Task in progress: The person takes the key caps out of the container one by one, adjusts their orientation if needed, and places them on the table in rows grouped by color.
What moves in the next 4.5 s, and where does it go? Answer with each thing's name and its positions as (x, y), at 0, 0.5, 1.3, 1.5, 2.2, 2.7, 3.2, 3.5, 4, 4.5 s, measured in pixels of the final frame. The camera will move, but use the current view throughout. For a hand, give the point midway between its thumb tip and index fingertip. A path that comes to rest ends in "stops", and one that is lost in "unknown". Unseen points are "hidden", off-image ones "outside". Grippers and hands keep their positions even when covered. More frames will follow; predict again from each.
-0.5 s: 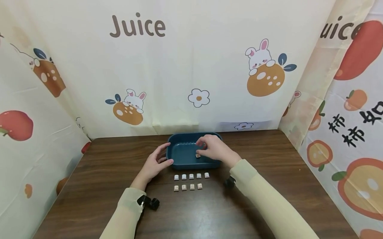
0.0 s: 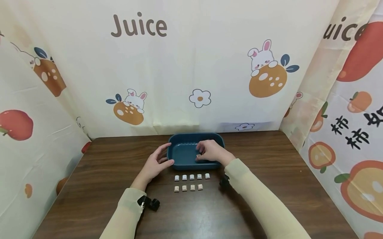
small cream key cap: (199, 157) (198, 157) (196, 153) (195, 151) (198, 149) (196, 146) (199, 146) (201, 154) (205, 169) (209, 180)
right hand: (196, 155) (196, 158) (193, 155) (193, 153) (196, 151) (194, 148) (197, 148) (200, 156) (204, 172) (208, 182)

